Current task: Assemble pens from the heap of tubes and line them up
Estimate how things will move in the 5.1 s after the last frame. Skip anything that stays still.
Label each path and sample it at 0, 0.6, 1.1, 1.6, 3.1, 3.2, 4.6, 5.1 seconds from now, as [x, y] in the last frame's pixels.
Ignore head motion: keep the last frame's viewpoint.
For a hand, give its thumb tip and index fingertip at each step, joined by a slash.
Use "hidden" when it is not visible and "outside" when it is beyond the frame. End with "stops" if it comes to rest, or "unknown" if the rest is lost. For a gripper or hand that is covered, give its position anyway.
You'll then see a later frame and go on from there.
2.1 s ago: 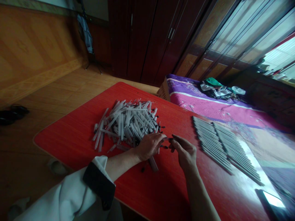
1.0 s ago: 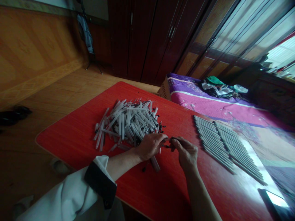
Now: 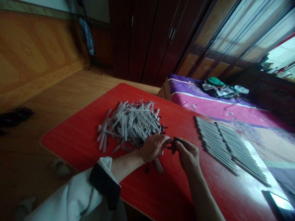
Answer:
translucent pen barrel with black tip: [167, 142] [166, 138] [163, 135] [158, 136] [166, 135] [169, 135] [191, 152] [230, 174]
left hand: [170, 143]/[171, 141] [168, 142]/[171, 136] [166, 139]/[169, 136] [166, 141]/[166, 137] [159, 127]/[156, 127] [159, 127]/[157, 127] [180, 149]/[180, 147] [139, 171]/[143, 160]
right hand: [176, 142]/[174, 138] [177, 138]/[176, 138] [174, 134]/[173, 133] [164, 123]/[164, 122] [168, 144]/[167, 144] [168, 144]/[167, 144] [179, 153]/[175, 152] [239, 184]/[231, 182]

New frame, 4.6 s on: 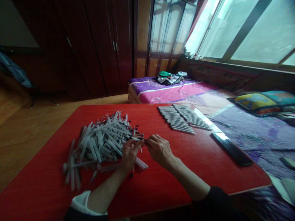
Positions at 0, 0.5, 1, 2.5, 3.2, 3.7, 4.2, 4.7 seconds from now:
translucent pen barrel with black tip: [138, 140] [183, 137] [180, 133] [184, 140] stops
translucent pen barrel: [139, 163] [139, 163] [139, 163] [130, 159] [126, 176] [116, 206] [118, 200] [132, 190]
left hand: [143, 140]/[144, 139] [116, 180]/[117, 168] [101, 188]/[105, 177] [116, 184]/[121, 173] [124, 177]/[129, 165] [119, 174]/[123, 171] [119, 174]/[123, 172] [125, 186]/[129, 181]
right hand: [146, 143]/[145, 145] [193, 140]/[191, 142] [187, 134]/[186, 135] [138, 165]/[141, 164] [131, 180]/[132, 179] [121, 163]/[121, 167] [123, 202]/[127, 200] [128, 157]/[130, 158]

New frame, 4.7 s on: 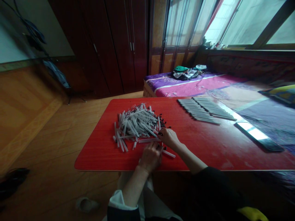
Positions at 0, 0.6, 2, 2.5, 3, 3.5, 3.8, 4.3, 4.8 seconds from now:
translucent pen barrel: [168, 153] [163, 142] [154, 137] [156, 137] [161, 138] stops
small black pen tip: hidden hidden [170, 128] [169, 129] [166, 133] [167, 135] stops
left hand: [162, 151]/[164, 149] [157, 146]/[159, 144] [154, 142]/[154, 138] [154, 143]/[155, 139] [157, 144]/[159, 139] stops
right hand: [160, 135]/[160, 136] [171, 126]/[170, 129] [173, 130]/[171, 130] [170, 130]/[168, 129] [168, 134]/[164, 134] [169, 135]/[166, 134] stops

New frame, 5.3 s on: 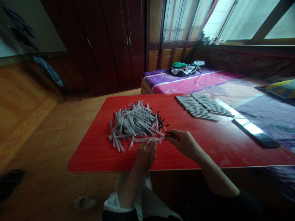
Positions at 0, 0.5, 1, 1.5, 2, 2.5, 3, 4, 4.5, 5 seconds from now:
translucent pen barrel: [159, 139] [159, 140] [160, 140] [160, 140] [160, 141] [160, 141] [161, 141] [142, 138] [131, 136] [119, 155]
small black pen tip: [166, 136] [166, 136] [167, 137] [166, 137] [167, 137] [167, 137] [168, 138] hidden hidden [103, 156]
left hand: [155, 145]/[158, 139] [156, 145]/[159, 139] [156, 145]/[159, 139] [156, 145]/[159, 140] [156, 145]/[160, 140] [156, 145]/[160, 139] [156, 146]/[159, 140] [146, 140]/[145, 136] [138, 138]/[136, 135] [123, 153]/[121, 155]
right hand: [166, 137]/[164, 135] [167, 136]/[165, 138] [167, 136]/[165, 135] [168, 136]/[166, 137] [167, 137]/[165, 136] [168, 136]/[166, 138] [169, 138]/[166, 136] [172, 128]/[169, 128] [164, 130]/[162, 130] [144, 144]/[143, 145]

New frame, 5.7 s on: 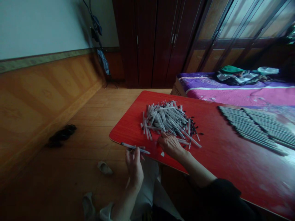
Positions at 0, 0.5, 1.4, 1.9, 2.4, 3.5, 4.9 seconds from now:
translucent pen barrel: [136, 148] [150, 140] [154, 138] [145, 138] [158, 135] [168, 139] [255, 148]
small black pen tip: [122, 144] [138, 137] [146, 136] [133, 141] [146, 133] [154, 135] [241, 143]
left hand: [138, 147]/[137, 147] [153, 140]/[151, 141] [158, 138]/[155, 137] [149, 138]/[146, 139] [161, 134]/[158, 132] [169, 139]/[166, 138] [244, 155]/[220, 120]
right hand: [162, 140]/[162, 143] [170, 146]/[167, 146] [165, 161]/[163, 155] [164, 152]/[161, 147] [178, 149]/[173, 145] [184, 144]/[182, 141] [274, 159]/[264, 159]

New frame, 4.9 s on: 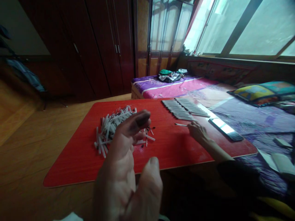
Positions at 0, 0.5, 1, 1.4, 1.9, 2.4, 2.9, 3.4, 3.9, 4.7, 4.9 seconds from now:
translucent pen barrel: [147, 136] [147, 136] [147, 136] [142, 133] [140, 141] [134, 141] [132, 141] [134, 140] [132, 140] [135, 140] [140, 142]
thin pen refill: hidden hidden hidden hidden hidden hidden [146, 116] [142, 123] hidden hidden hidden

